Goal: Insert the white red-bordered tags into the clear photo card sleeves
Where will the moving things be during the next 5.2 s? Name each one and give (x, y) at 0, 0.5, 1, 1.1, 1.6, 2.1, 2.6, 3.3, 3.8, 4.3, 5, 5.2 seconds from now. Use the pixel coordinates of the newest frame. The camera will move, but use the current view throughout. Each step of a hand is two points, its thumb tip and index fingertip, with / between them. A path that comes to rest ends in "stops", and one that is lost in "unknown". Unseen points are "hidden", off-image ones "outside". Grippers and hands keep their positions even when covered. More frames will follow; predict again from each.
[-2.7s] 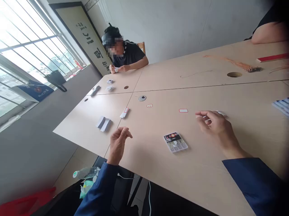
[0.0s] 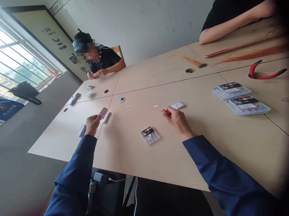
clear plastic case with black photo card: (150, 135) (150, 135) (150, 135) (150, 135) (150, 135) (150, 135) (152, 119) (154, 111) stops
white red-bordered tag strip: (103, 113) (101, 112) (99, 112) (105, 110) (142, 120) (154, 110) (154, 110) hidden hidden hidden hidden hidden
right hand: (164, 113)/(162, 114) (164, 113)/(161, 114) (168, 110)/(165, 112) (170, 110)/(167, 111) (168, 108)/(164, 108) (161, 110)/(161, 114) (158, 111)/(156, 113) (159, 110)/(160, 109) (156, 115)/(157, 116) (155, 116)/(157, 118) stops

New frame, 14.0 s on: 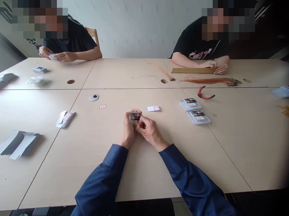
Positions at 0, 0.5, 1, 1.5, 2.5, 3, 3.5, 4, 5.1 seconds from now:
clear plastic case with black photo card: (135, 118) (135, 117) (135, 118) (135, 118) (132, 117) (130, 117) (130, 118) (128, 120) (131, 118)
left hand: (130, 111)/(138, 113) (131, 111)/(139, 112) (131, 112)/(138, 112) (131, 112)/(139, 112) (126, 110)/(135, 109) (124, 109)/(133, 109) (124, 110)/(134, 109) (121, 112)/(131, 110) (124, 110)/(134, 110)
right hand: (136, 125)/(143, 127) (137, 124)/(142, 127) (136, 124)/(142, 127) (137, 124)/(142, 127) (162, 109)/(161, 112) (181, 138)/(178, 144) (218, 204)/(216, 205) outside/(202, 212) (183, 184)/(177, 185)

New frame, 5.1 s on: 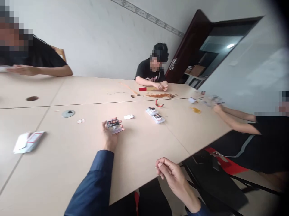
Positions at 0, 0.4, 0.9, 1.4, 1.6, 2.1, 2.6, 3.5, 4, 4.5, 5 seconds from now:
clear plastic case with black photo card: (114, 126) (119, 126) (119, 124) (120, 125) (121, 125) (120, 125) stops
left hand: (107, 120)/(116, 119) (114, 119)/(121, 119) (115, 118)/(121, 118) (117, 118)/(123, 118) (117, 119)/(123, 120) (117, 119)/(123, 120) (114, 118)/(121, 117) (114, 118)/(120, 119) stops
right hand: (157, 162)/(155, 167) (127, 123)/(125, 123) (125, 124)/(124, 124) (123, 127)/(123, 128) (123, 128)/(123, 129) (122, 128)/(124, 129) (123, 126)/(122, 125) stops

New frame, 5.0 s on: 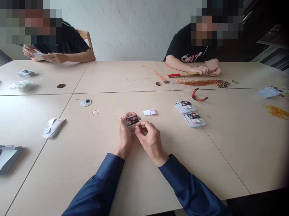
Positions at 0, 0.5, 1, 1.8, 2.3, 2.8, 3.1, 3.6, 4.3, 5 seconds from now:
clear plastic case with black photo card: (132, 124) (134, 123) (136, 124) (133, 124) (111, 122) (106, 120) (108, 121) (119, 123) (126, 126) (124, 127)
white red-bordered tag strip: (121, 118) (121, 118) (121, 118) (121, 118) (121, 118) (121, 118) (122, 123) (132, 123) (138, 121) (138, 118)
left hand: (127, 116)/(135, 117) (128, 116)/(135, 117) (132, 117)/(138, 118) (127, 115)/(133, 116) (101, 116)/(110, 113) (97, 114)/(106, 112) (97, 112)/(107, 113) (113, 114)/(119, 114) (121, 118)/(124, 117) (122, 119)/(125, 118)
right hand: (137, 127)/(136, 127) (138, 126)/(137, 127) (140, 127)/(140, 129) (141, 121)/(142, 122) (170, 131)/(163, 133) (202, 169)/(187, 136) (127, 126)/(129, 122) (135, 122)/(137, 123) (141, 123)/(141, 122) (140, 122)/(140, 121)

